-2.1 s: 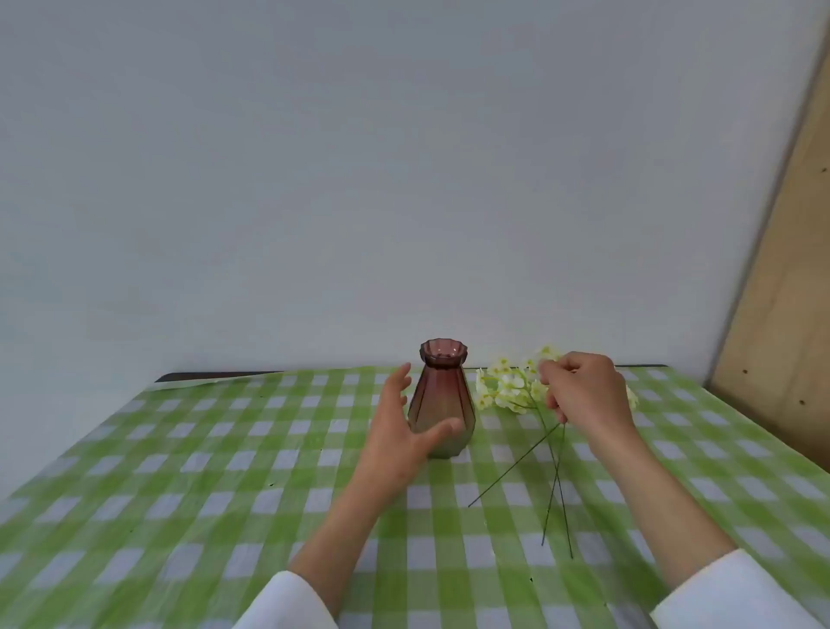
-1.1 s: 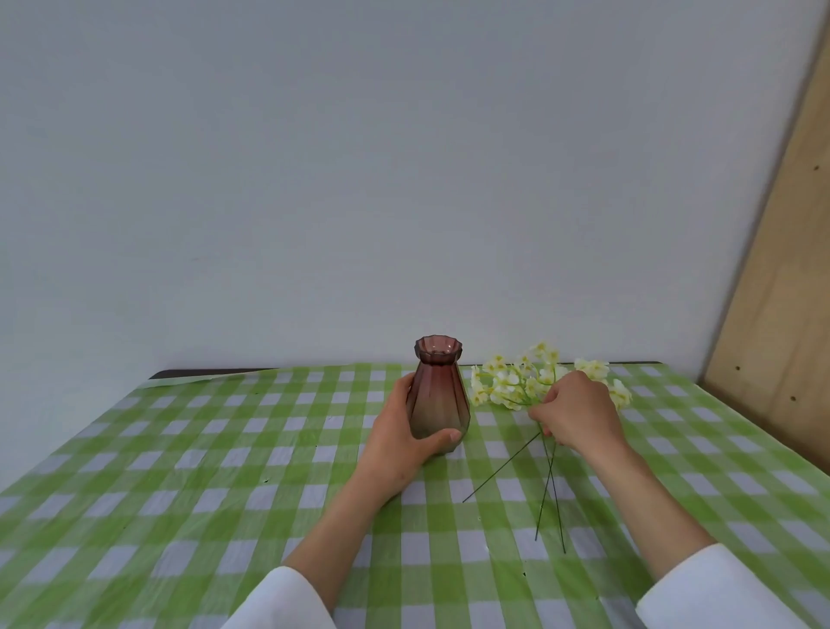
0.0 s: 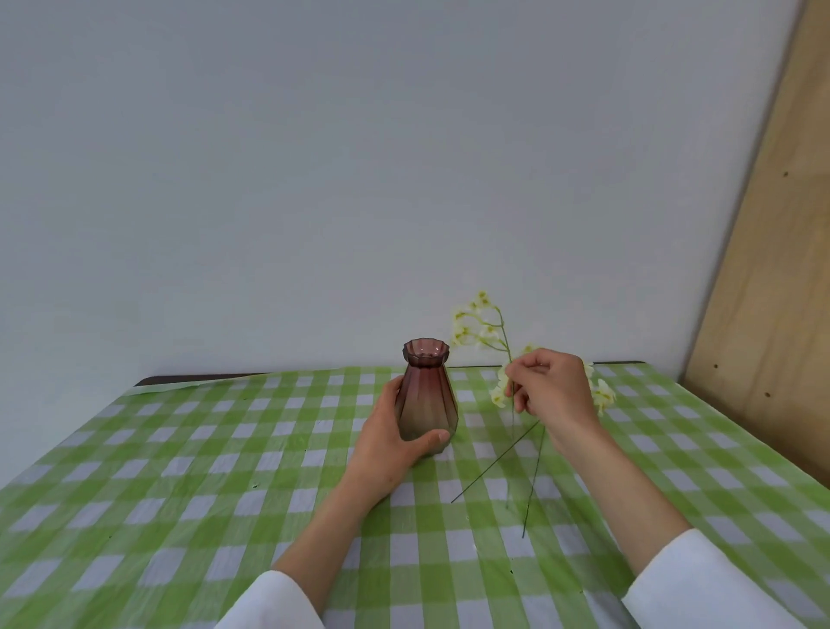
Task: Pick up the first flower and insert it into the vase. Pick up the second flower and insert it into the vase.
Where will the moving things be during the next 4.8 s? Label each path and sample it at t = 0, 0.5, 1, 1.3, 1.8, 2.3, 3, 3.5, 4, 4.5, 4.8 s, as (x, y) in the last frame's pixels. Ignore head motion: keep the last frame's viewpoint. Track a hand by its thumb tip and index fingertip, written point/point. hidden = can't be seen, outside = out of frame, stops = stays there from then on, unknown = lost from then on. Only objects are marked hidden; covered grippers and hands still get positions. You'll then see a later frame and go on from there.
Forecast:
pale yellow flower sprig: (506, 349) (495, 244) (465, 206) (449, 238) (430, 282) (420, 311) (404, 312) stops
pale yellow flower sprig: (538, 425) (538, 425) (538, 425) (538, 425) (538, 425) (538, 425) (538, 425) (538, 425) (538, 425) (538, 425) (522, 404)
right hand: (511, 374)/(509, 379) (493, 271)/(493, 275) (469, 234)/(464, 239) (454, 265)/(452, 269) (437, 309)/(438, 315) (429, 334)/(428, 342) (417, 340)/(415, 342) (422, 342)/(418, 340) (504, 366)/(502, 375) (549, 420)/(554, 447) (546, 431)/(547, 446)

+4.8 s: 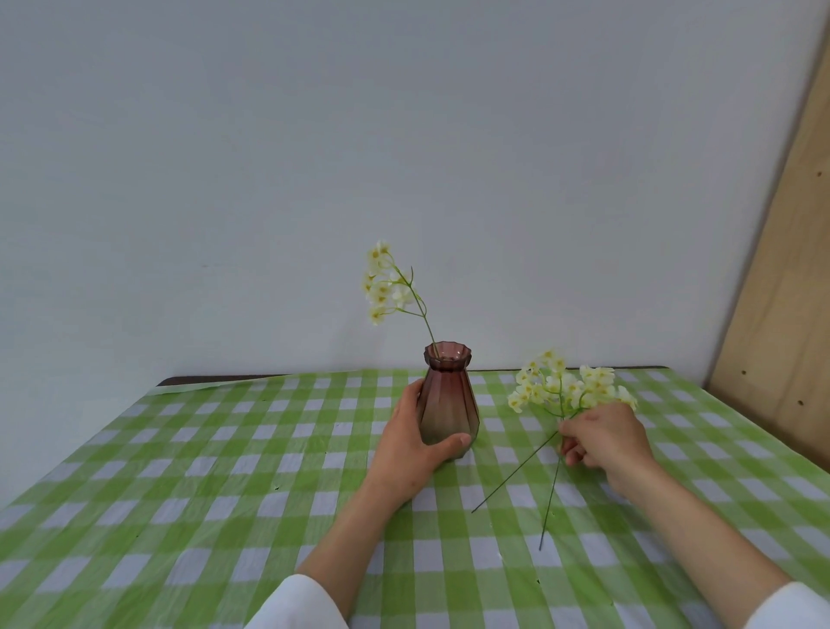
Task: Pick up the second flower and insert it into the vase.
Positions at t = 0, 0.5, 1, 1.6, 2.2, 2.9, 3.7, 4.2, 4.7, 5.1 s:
pale yellow flower sprig: (562, 412) (555, 406) (536, 378) (508, 314) (485, 238) (480, 197) (464, 264) (460, 298) (455, 311) (456, 312)
right hand: (568, 437)/(570, 453) (560, 426)/(559, 438) (544, 399)/(542, 409) (520, 334)/(520, 346) (501, 264)/(496, 272) (497, 224)/(490, 231) (474, 288)/(472, 296) (471, 320)/(470, 328) (458, 333)/(459, 339) (456, 341)/(457, 345)

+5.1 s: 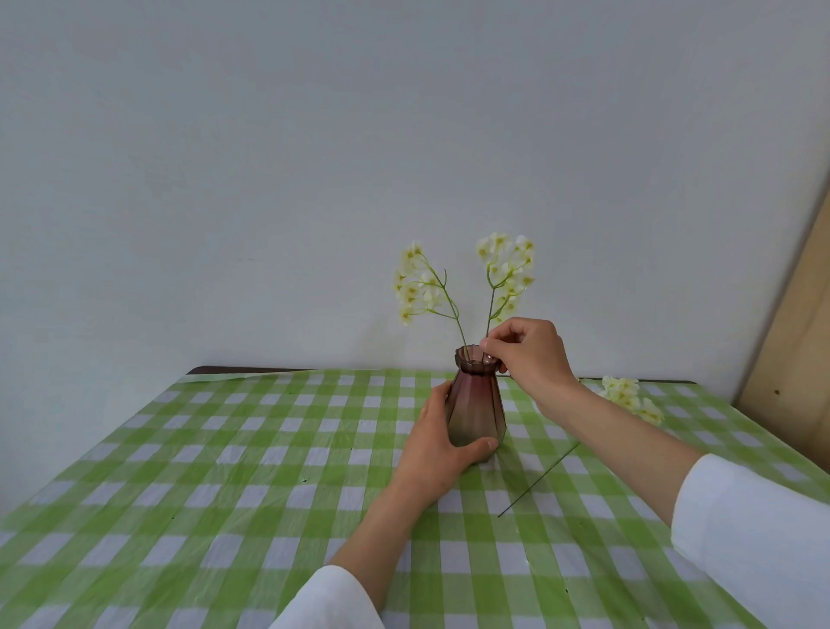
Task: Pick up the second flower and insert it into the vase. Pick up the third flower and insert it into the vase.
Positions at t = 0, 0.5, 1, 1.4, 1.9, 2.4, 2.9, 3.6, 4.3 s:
pale yellow flower sprig: (577, 445) (577, 445) (577, 445) (577, 445) (577, 445) (607, 426) (602, 419) (599, 340) (566, 227)
right hand: (485, 345)/(487, 349) (485, 345)/(485, 353) (518, 342)/(512, 362) (564, 427)/(564, 434) (570, 453)/(582, 470) (571, 460)/(575, 471) (573, 450)/(573, 455) (569, 374)/(573, 388) (543, 272)/(546, 285)

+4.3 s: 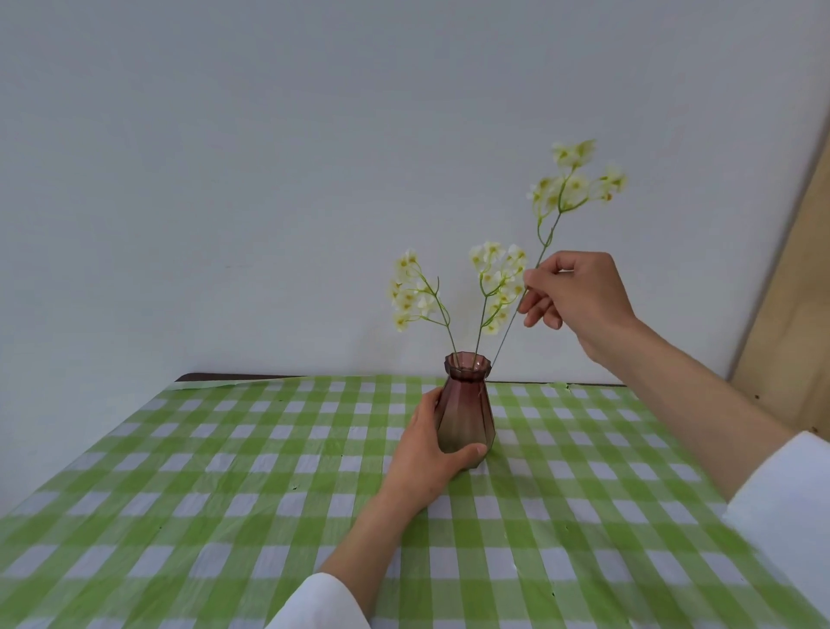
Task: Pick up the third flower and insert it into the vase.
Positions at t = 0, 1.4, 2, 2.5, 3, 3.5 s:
pale yellow flower sprig: (547, 241) (456, 284) (450, 312) (453, 320) stops
right hand: (529, 280)/(533, 293) (470, 315)/(476, 328) (465, 345)/(471, 359) (458, 358)/(471, 361) (464, 359)/(476, 364) (464, 352)/(470, 363)

